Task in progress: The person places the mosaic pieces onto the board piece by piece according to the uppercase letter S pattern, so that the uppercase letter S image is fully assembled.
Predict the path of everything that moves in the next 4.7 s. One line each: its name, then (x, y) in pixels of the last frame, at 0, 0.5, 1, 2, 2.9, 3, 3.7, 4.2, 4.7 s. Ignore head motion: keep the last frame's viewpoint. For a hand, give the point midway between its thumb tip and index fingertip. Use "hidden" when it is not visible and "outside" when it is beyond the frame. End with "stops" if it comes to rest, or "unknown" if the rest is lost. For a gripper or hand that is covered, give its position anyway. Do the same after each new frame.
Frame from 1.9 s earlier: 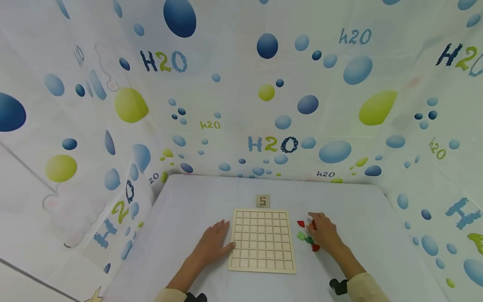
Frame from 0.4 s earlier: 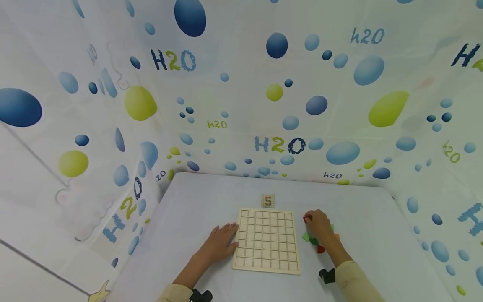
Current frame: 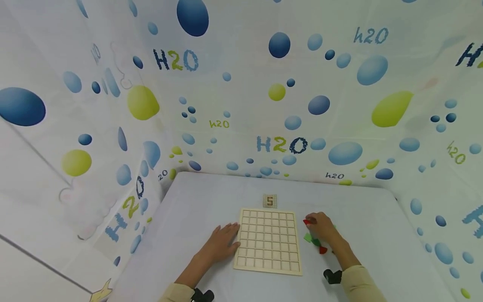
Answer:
red quarter-circle mosaic piece: (307, 221) (306, 220) (296, 217) (275, 221) stops
right hand: (300, 222) (299, 222) (289, 220) (268, 223) (272, 224) (277, 222) (332, 227) (328, 229) (325, 228)

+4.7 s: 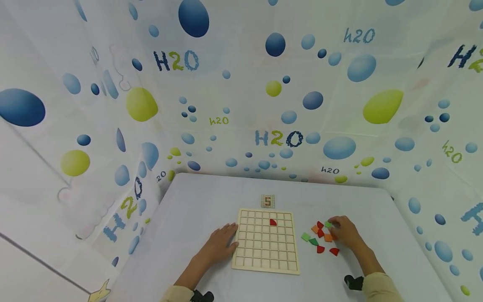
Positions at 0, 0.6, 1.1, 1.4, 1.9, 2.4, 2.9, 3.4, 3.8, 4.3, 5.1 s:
light green square mosaic piece: (328, 225) (327, 223) (328, 220) (322, 216) (283, 217) (267, 220) (264, 223) stops
right hand: (323, 226) (321, 224) (322, 220) (315, 216) (276, 217) (260, 224) (258, 227) (257, 226) (272, 222) (309, 223) (314, 227)

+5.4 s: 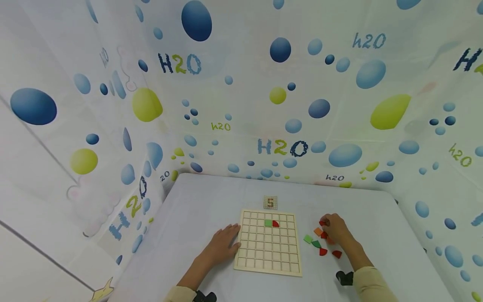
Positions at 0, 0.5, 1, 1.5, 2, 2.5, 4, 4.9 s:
red quarter-circle mosaic piece: (322, 223) (322, 222) (321, 223) (320, 221) (316, 221) (296, 217) (261, 221) (262, 221)
right hand: (316, 225) (314, 223) (314, 224) (312, 223) (309, 222) (290, 219) (255, 223) (280, 219)

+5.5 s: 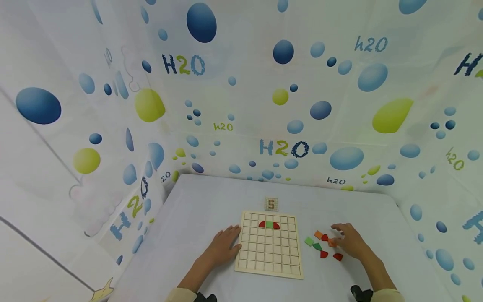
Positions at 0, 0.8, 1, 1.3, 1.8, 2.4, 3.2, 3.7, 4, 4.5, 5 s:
orange square mosaic piece: (331, 242) (331, 241) (331, 240) (328, 238) (328, 238) (335, 238) (332, 233) (316, 225) (290, 222) (262, 229) (260, 230)
right hand: (324, 234) (326, 241) (326, 240) (322, 238) (323, 239) (330, 240) (325, 234) (309, 224) (283, 221) (254, 230) (253, 235)

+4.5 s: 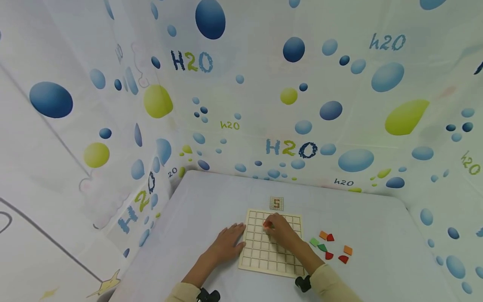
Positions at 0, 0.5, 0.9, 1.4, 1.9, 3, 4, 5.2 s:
right hand: (259, 229) (258, 234) (258, 233) (259, 231) (264, 234) (307, 245) (319, 250) (335, 263)

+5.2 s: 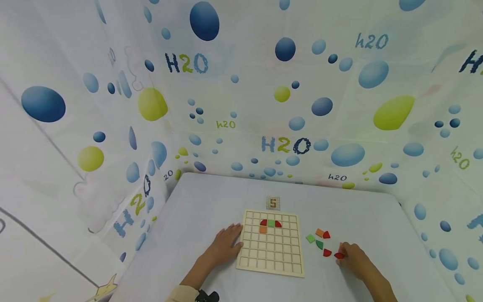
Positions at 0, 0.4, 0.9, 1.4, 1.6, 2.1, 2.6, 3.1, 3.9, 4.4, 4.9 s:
red quarter-circle mosaic piece: (340, 256) (339, 256) (338, 255) (332, 248) (318, 242) (276, 234) (263, 236) stops
right hand: (332, 257) (331, 257) (329, 257) (323, 249) (310, 244) (269, 235) (256, 240) (255, 239) (260, 236) (307, 226) (314, 232)

